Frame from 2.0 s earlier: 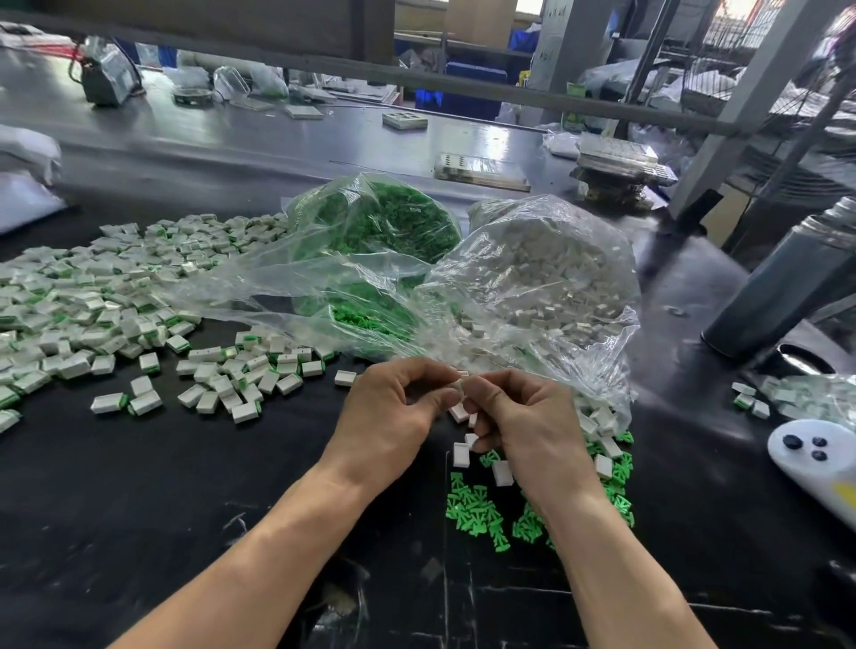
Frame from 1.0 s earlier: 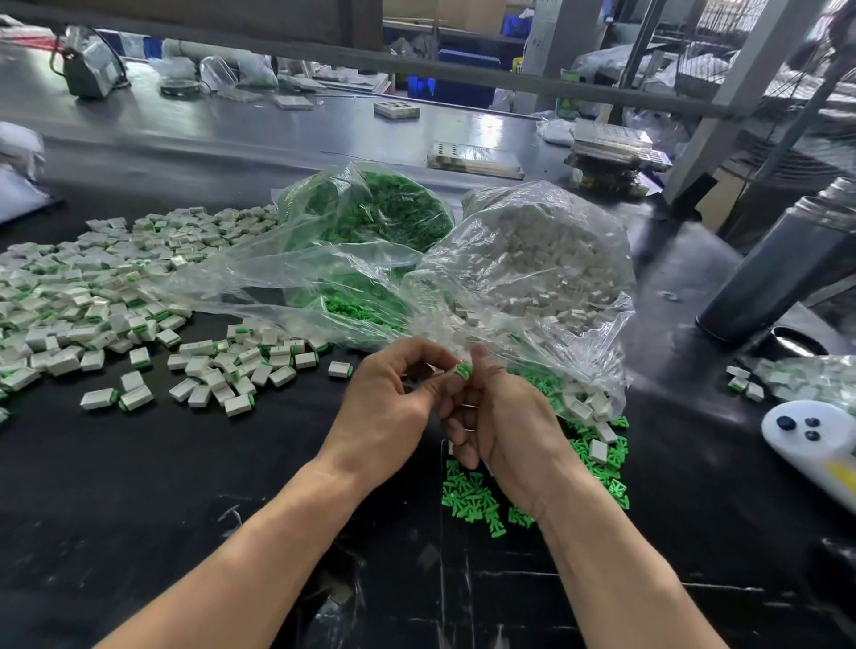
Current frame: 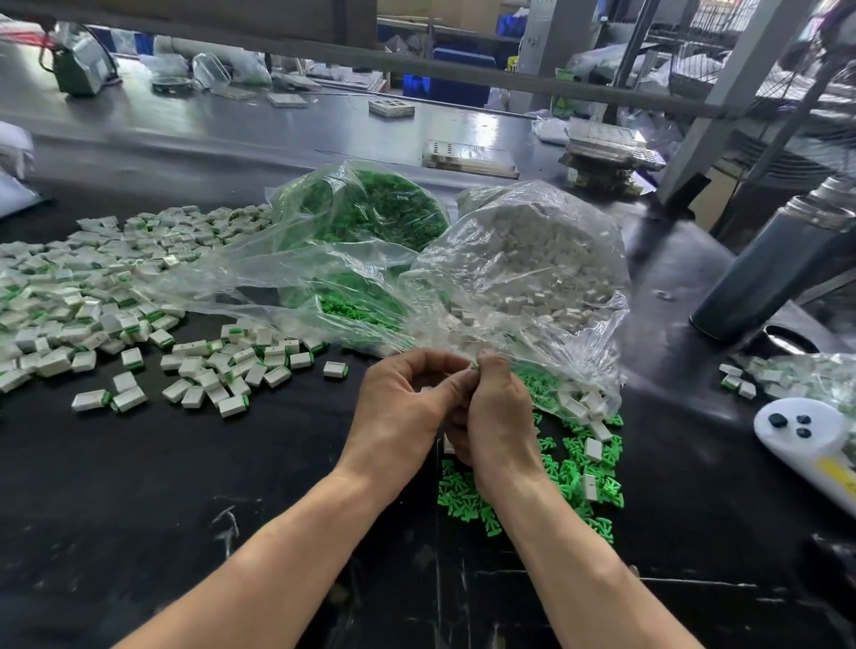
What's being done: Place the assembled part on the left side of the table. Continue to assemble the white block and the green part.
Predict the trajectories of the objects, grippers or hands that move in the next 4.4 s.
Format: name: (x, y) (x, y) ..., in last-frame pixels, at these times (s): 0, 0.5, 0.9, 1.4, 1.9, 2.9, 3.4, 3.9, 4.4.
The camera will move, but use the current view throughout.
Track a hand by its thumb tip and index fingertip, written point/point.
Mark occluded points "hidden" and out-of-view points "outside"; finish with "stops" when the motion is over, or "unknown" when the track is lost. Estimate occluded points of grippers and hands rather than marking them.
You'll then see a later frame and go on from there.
white block with green insert: (472, 365) (472, 365) (461, 360) (446, 365) hidden hidden hidden hidden hidden
small white block: hidden hidden hidden hidden hidden hidden (409, 386) (440, 369) (438, 374)
left hand: (481, 372)/(475, 370) (478, 372)/(475, 372) (467, 364)/(459, 358) (453, 375)/(445, 367) (315, 365)/(321, 372) (396, 370)/(407, 347) (413, 380)/(405, 373) (438, 376)/(442, 364) (446, 385)/(443, 368)
right hand: (488, 346)/(426, 367) (489, 352)/(431, 375) (498, 330)/(447, 387) (454, 362)/(449, 372) (473, 364)/(470, 385) (468, 421)/(485, 427) (459, 414)/(475, 413) (459, 372)/(459, 365) (453, 372)/(456, 366)

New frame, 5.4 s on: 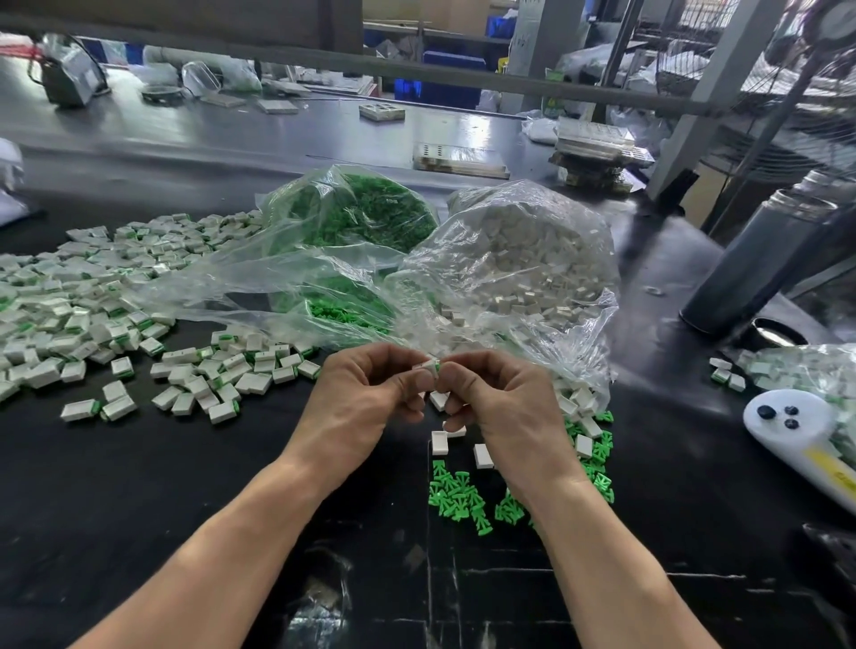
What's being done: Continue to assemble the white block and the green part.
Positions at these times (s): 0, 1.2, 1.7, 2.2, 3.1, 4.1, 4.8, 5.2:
small white block: (427, 368) (425, 371) (425, 372) (445, 364) (450, 371) (458, 367) (457, 366) (432, 366)
small green plastic clip: (436, 367) (433, 369) (432, 372) (454, 365) (458, 371) (463, 366) (448, 366) (439, 366)
left hand: (432, 377)/(431, 369) (421, 382)/(423, 377) (422, 383)/(424, 376) (449, 370)/(441, 363) (455, 371)/(454, 370) (469, 371)/(462, 371) (468, 369)/(462, 372) (440, 369)/(435, 366)
right hand: (443, 372)/(438, 373) (435, 384)/(429, 379) (436, 384)/(429, 377) (470, 330)/(425, 388) (463, 326)/(418, 401) (473, 345)/(423, 379) (472, 344)/(419, 379) (476, 336)/(439, 376)

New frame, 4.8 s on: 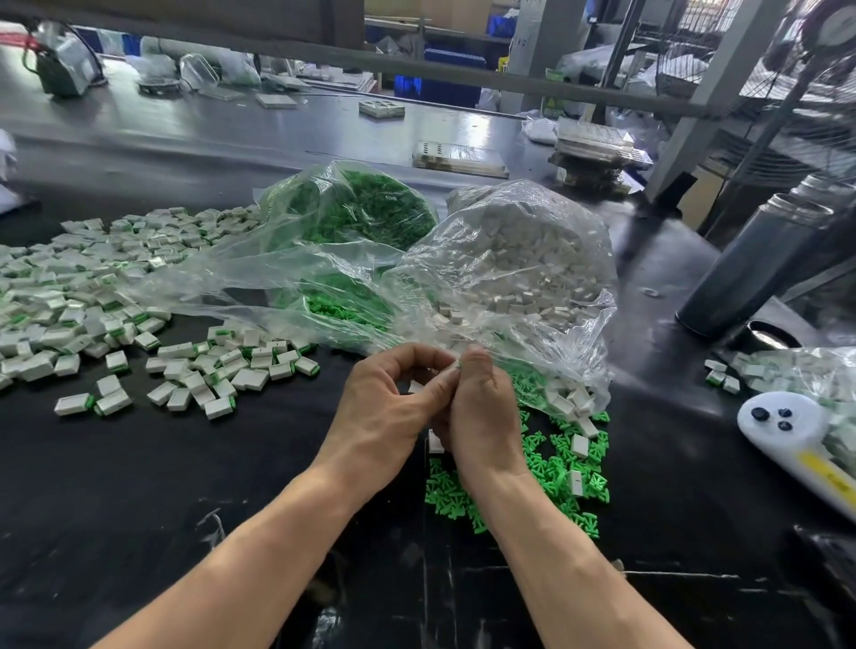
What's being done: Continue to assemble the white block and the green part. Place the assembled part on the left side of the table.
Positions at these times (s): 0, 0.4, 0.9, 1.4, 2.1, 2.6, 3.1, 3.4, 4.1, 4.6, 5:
small white block: (455, 364) (430, 364) (401, 371) (290, 355) hidden hidden hidden hidden hidden hidden hidden
small white block: hidden hidden hidden hidden (402, 382) (404, 385) (424, 368) (428, 374) (431, 368) (430, 376) (426, 374)
left hand: (466, 368)/(461, 371) (438, 367)/(434, 364) (407, 375)/(402, 369) (307, 356)/(307, 347) (402, 384)/(415, 353) (414, 392)/(410, 385) (427, 370)/(429, 363) (428, 377)/(435, 367) (434, 372)/(437, 370) (432, 381)/(433, 377) (425, 378)/(427, 379)
right hand: (471, 343)/(417, 377) (475, 334)/(437, 374) (440, 360)/(435, 372) (478, 371)/(477, 381) (475, 395)/(489, 396) (485, 378)/(486, 388) (446, 356)/(446, 369) (447, 361)/(448, 370) (440, 364)/(441, 368) (437, 374)/(437, 378) (436, 376)/(433, 377)

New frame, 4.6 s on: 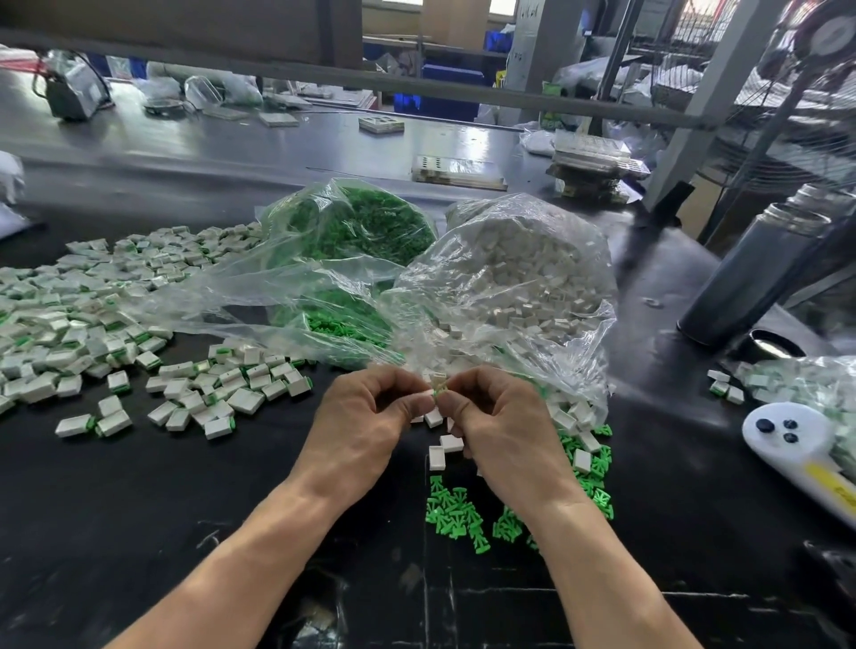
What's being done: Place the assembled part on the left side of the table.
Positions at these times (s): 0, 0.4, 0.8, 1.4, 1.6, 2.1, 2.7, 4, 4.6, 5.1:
small white block: (429, 392) (425, 391) (427, 386) (428, 396) (426, 396) (424, 393) (427, 389) (453, 386) stops
small green plastic clip: (437, 389) (434, 389) (434, 384) (434, 396) (433, 396) (429, 393) (434, 388) (462, 383) stops
left hand: (431, 397)/(433, 394) (424, 394)/(426, 395) (430, 387)/(436, 385) (425, 399)/(433, 395) (425, 399)/(436, 397) (421, 395)/(431, 394) (425, 394)/(431, 397) (452, 389)/(456, 396) (460, 389)/(456, 393) (456, 389)/(458, 386)
right hand: (436, 390)/(436, 395) (436, 392)/(432, 393) (441, 390)/(434, 392) (431, 405)/(433, 406) (430, 407)/(433, 405) (428, 404)/(427, 404) (446, 400)/(433, 399) (474, 353)/(412, 395) (472, 355)/(413, 384) (471, 367)/(416, 382)

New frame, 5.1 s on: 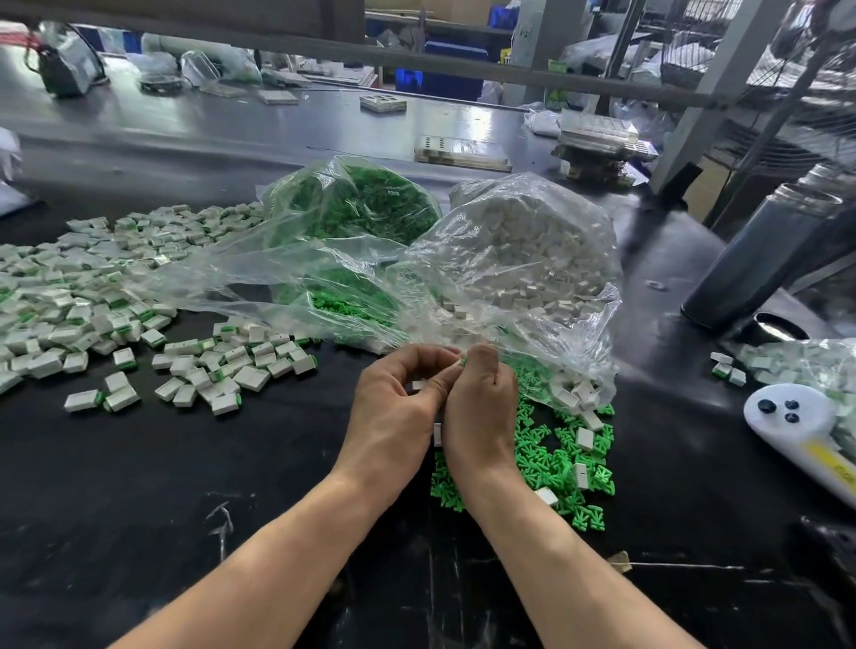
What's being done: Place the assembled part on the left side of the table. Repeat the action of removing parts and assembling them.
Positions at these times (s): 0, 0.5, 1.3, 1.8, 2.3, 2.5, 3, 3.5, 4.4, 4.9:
small white block: (460, 361) (442, 352) (436, 354) (436, 358) (435, 362) (433, 363) (446, 352) (456, 359) stops
small green plastic clip: (464, 360) (449, 351) (445, 350) (444, 357) (443, 362) (441, 362) (456, 350) (463, 359) stops
left hand: (462, 367)/(464, 364) (444, 354)/(443, 354) (431, 349)/(434, 340) (441, 360)/(440, 353) (436, 367)/(441, 359) (433, 367)/(440, 359) (451, 356)/(451, 353) (457, 363)/(459, 351) (470, 364)/(465, 366) (465, 360)/(461, 358)
right hand: (476, 345)/(422, 359) (488, 314)/(446, 372) (448, 360)/(440, 360) (444, 367)/(441, 365) (444, 372)/(440, 369) (444, 380)/(436, 374) (471, 322)/(422, 386) (479, 319)/(436, 397) (470, 337)/(421, 366) (473, 341)/(415, 359)

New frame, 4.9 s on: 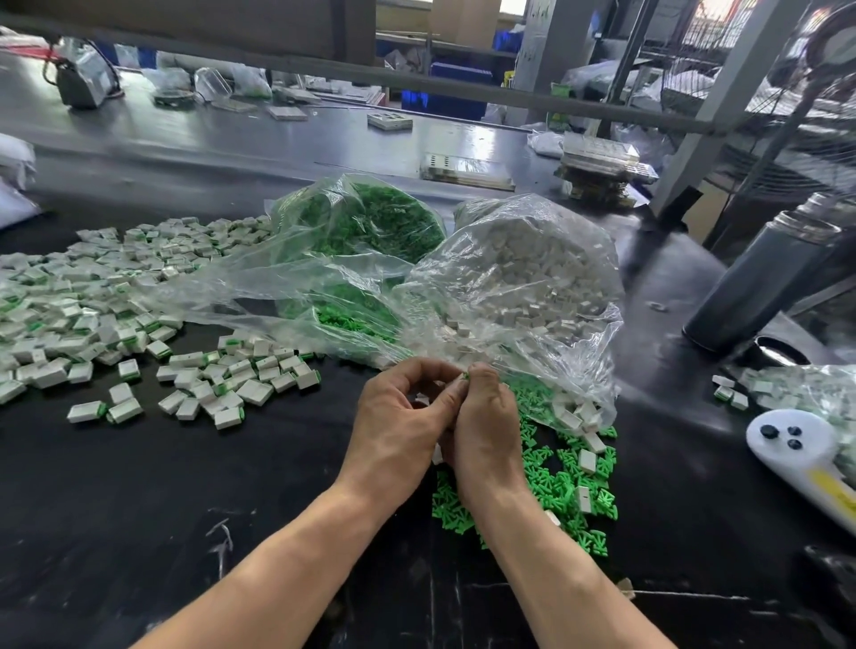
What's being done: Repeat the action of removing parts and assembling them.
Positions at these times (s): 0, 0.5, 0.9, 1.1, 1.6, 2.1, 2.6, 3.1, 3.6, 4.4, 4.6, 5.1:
small white block: (463, 377) (464, 377) (464, 376) (465, 376) (439, 372) (439, 381) (437, 390) hidden hidden hidden hidden hidden
small green plastic clip: (467, 376) (468, 376) (469, 376) (470, 376) (445, 372) (444, 381) (441, 390) hidden hidden hidden hidden hidden
small white block: hidden hidden hidden hidden hidden hidden hidden (422, 408) (422, 408) (418, 396) (423, 389) (431, 391)
left hand: (469, 379)/(465, 378) (472, 379)/(469, 379) (474, 379)/(471, 378) (475, 380)/(471, 378) (449, 377)/(445, 365) (442, 388)/(442, 380) (436, 396)/(438, 386) (332, 372)/(337, 365) (419, 398)/(408, 390) (428, 394)/(426, 387) (433, 385)/(433, 372) (437, 392)/(442, 371)
right hand: (477, 361)/(419, 378) (478, 364)/(424, 379) (479, 365)/(424, 377) (480, 355)/(424, 373) (454, 371)/(449, 374) (447, 383)/(445, 390) (446, 393)/(445, 395) (479, 385)/(474, 388) (485, 398)/(478, 396) (477, 410)/(482, 410) (475, 412)/(479, 411) (479, 416)/(481, 418)

